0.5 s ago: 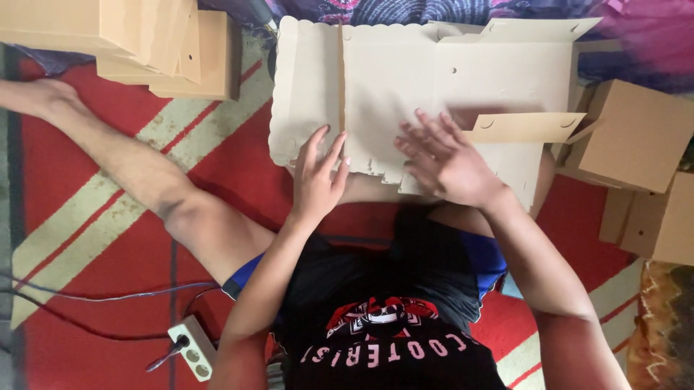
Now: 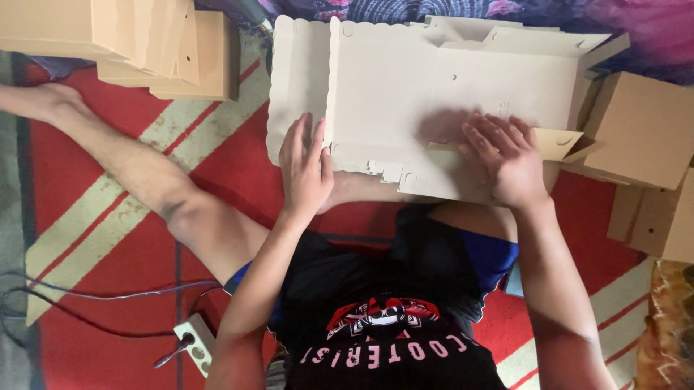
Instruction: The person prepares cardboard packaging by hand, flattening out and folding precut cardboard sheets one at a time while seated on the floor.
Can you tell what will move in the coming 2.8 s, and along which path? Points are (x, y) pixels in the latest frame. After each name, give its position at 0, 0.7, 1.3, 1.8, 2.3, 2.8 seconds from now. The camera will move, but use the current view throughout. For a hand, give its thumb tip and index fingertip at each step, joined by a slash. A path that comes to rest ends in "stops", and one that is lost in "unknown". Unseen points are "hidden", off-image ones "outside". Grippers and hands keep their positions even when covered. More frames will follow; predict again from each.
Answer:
white precut cardboard sheet: (455, 100) (459, 93) (458, 96) (474, 98) (472, 101) (470, 106)
left hand: (326, 149)/(325, 119) (397, 99)/(397, 58) (395, 75)/(386, 33) (408, 109)/(399, 65) (371, 66)/(370, 49) (388, 76)/(372, 51)
right hand: (465, 148)/(464, 127) (472, 168)/(465, 144) (445, 125)/(437, 87) (420, 77)/(416, 41) (419, 76)/(412, 46) (425, 78)/(409, 52)

